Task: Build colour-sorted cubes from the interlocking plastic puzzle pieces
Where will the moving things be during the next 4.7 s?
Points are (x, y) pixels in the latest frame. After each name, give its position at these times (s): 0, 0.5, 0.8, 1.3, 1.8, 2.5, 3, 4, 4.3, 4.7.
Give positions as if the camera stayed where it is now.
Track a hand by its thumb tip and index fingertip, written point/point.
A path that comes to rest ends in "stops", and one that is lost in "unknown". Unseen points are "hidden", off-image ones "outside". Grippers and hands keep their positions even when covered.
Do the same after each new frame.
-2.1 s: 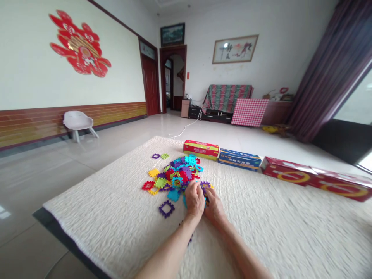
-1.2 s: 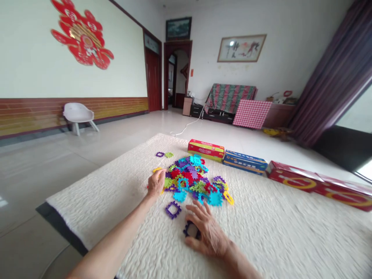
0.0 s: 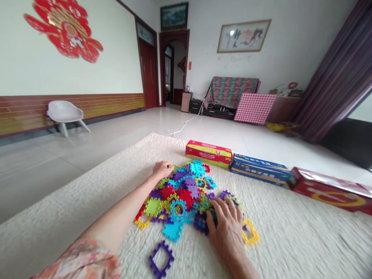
pile of colourful puzzle pieces: (185, 195) (193, 198) (200, 198) (196, 203) (200, 207) (209, 207) (223, 205) (224, 210) (225, 211) (227, 214)
purple square frame piece: (201, 222) (205, 224) (218, 224) (227, 232) (224, 240) hidden hidden hidden hidden hidden
purple square frame piece: (162, 259) (162, 259) (162, 259) (162, 259) (162, 259) (178, 234) hidden hidden hidden hidden
lime green puzzle piece: (175, 169) (185, 169) stops
solid yellow square piece: (145, 187) (145, 187) (145, 187) (145, 187) (144, 185) (167, 191) (203, 197) (228, 224) stops
left hand: (173, 168)/(173, 167) (180, 174)/(183, 170) (195, 177)/(200, 176) (184, 173)/(187, 168) (150, 181)/(151, 177) (173, 190)/(174, 183) (204, 188)/(204, 182) (196, 158)/(197, 155) (196, 160)/(196, 159) (193, 161)/(192, 162)
right hand: (211, 213)/(210, 202) (209, 214)/(211, 201) (222, 209)/(223, 201) (237, 206)/(238, 198) (165, 275)/(165, 229) (186, 244)/(175, 232) (235, 219)/(224, 209) (266, 209)/(258, 206) (267, 210)/(259, 207) (262, 208)/(259, 198)

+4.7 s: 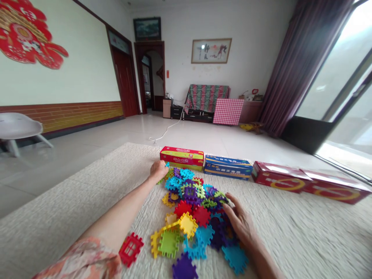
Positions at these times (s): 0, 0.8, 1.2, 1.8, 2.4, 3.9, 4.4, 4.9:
pile of colourful puzzle pieces: (195, 217) (199, 221) (201, 220) (202, 225) (198, 226) (193, 238) (207, 235) (223, 233)
lime green puzzle piece: (157, 179) (157, 179) (157, 179) (157, 179) (173, 182) hidden hidden hidden
turquoise puzzle piece: (167, 165) (188, 165) (195, 169) (208, 176) hidden hidden hidden hidden
left hand: (167, 168)/(166, 169) (185, 167)/(186, 165) (192, 171)/(193, 168) (200, 176)/(198, 171) (167, 179)/(166, 179) (160, 239)/(156, 223) (185, 244)/(181, 227) (205, 250)/(200, 233)
right hand: (225, 204)/(225, 195) (236, 201)/(233, 198) (239, 202)/(234, 199) (240, 202)/(234, 198) (231, 206)/(226, 202) (227, 252)/(230, 227) (239, 248)/(241, 228) (267, 249)/(263, 233)

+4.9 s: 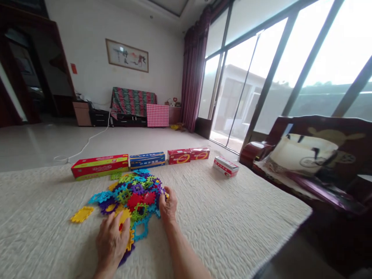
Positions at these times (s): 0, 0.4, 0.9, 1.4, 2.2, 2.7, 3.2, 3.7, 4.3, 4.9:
solid yellow square piece: (115, 243) (115, 243) (115, 243) (115, 243) (115, 243) (115, 243) (115, 243) (129, 238) (129, 233) (128, 215)
red window puzzle piece: hidden (119, 223) (114, 226) (114, 226) (114, 226) (114, 226) (117, 230) (121, 231) (120, 229) (118, 226)
yellow puzzle piece: (82, 214) (82, 214) (100, 198) (113, 185) (103, 210) (104, 200) (97, 211) stops
left hand: (126, 219)/(123, 213) (117, 214)/(117, 208) (90, 198)/(89, 196) (108, 192)/(111, 191) (117, 184)/(120, 187) (108, 198)/(111, 194) (128, 228)/(123, 209) (135, 243)/(132, 211) (133, 230)/(130, 211) (120, 224)/(129, 211)
right hand: (163, 194)/(162, 188) (163, 191)/(163, 187) (170, 187)/(171, 184) (167, 188)/(169, 184) (168, 186)/(169, 185) (168, 187)/(168, 184) (167, 187)/(167, 184) (165, 188)/(165, 184) stops

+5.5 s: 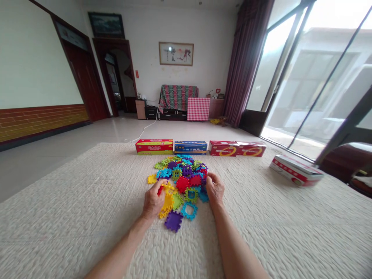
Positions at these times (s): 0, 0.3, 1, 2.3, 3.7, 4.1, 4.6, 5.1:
pile of colourful puzzle pieces: (181, 181) (181, 181) (181, 181) (181, 181) (186, 182) stops
solid yellow square piece: (167, 186) (186, 175) (196, 187) stops
red window puzzle piece: (160, 191) (180, 178) hidden hidden hidden hidden hidden hidden
yellow puzzle piece: (152, 179) (152, 179) (155, 177) (163, 173) hidden hidden hidden hidden
left hand: (162, 188)/(167, 181) (183, 174)/(186, 167) (159, 175)/(154, 168) (164, 173)/(166, 172) (176, 200)/(172, 178) (173, 192)/(172, 181) (185, 176)/(183, 170) (184, 179)/(183, 171)

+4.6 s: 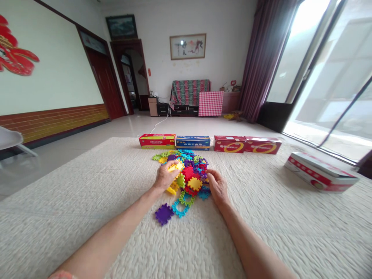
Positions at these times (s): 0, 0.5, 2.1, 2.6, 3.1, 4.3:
left hand: (179, 170)/(179, 165) (178, 173)/(178, 165) (190, 167)/(196, 162) (165, 151)/(164, 150) unknown
right hand: (208, 174)/(206, 172) (208, 174)/(206, 173) (215, 173)/(213, 173) (216, 162)/(215, 163) stops

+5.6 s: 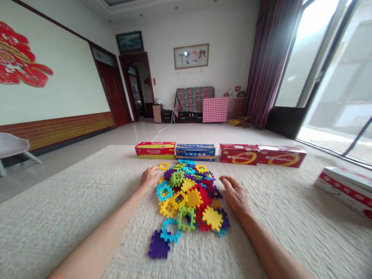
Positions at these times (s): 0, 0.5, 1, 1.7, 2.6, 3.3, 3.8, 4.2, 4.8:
solid yellow square piece: (212, 219) (212, 219) (212, 219) (212, 219) (212, 219) (212, 219) (212, 220) (218, 216) (259, 196)
left hand: (158, 173)/(159, 168) (160, 170)/(163, 169) (166, 165)/(167, 159) (161, 177)/(163, 178) (167, 166)/(170, 159) (183, 203)/(186, 194) (188, 204)/(192, 197) stops
right hand: (223, 179)/(220, 180) (224, 183)/(221, 183) (222, 184)/(220, 184) (220, 183)/(219, 183) (222, 181)/(219, 181) (227, 222)/(223, 208) (215, 231)/(213, 213) (222, 224)/(221, 207) (238, 216)/(236, 200)

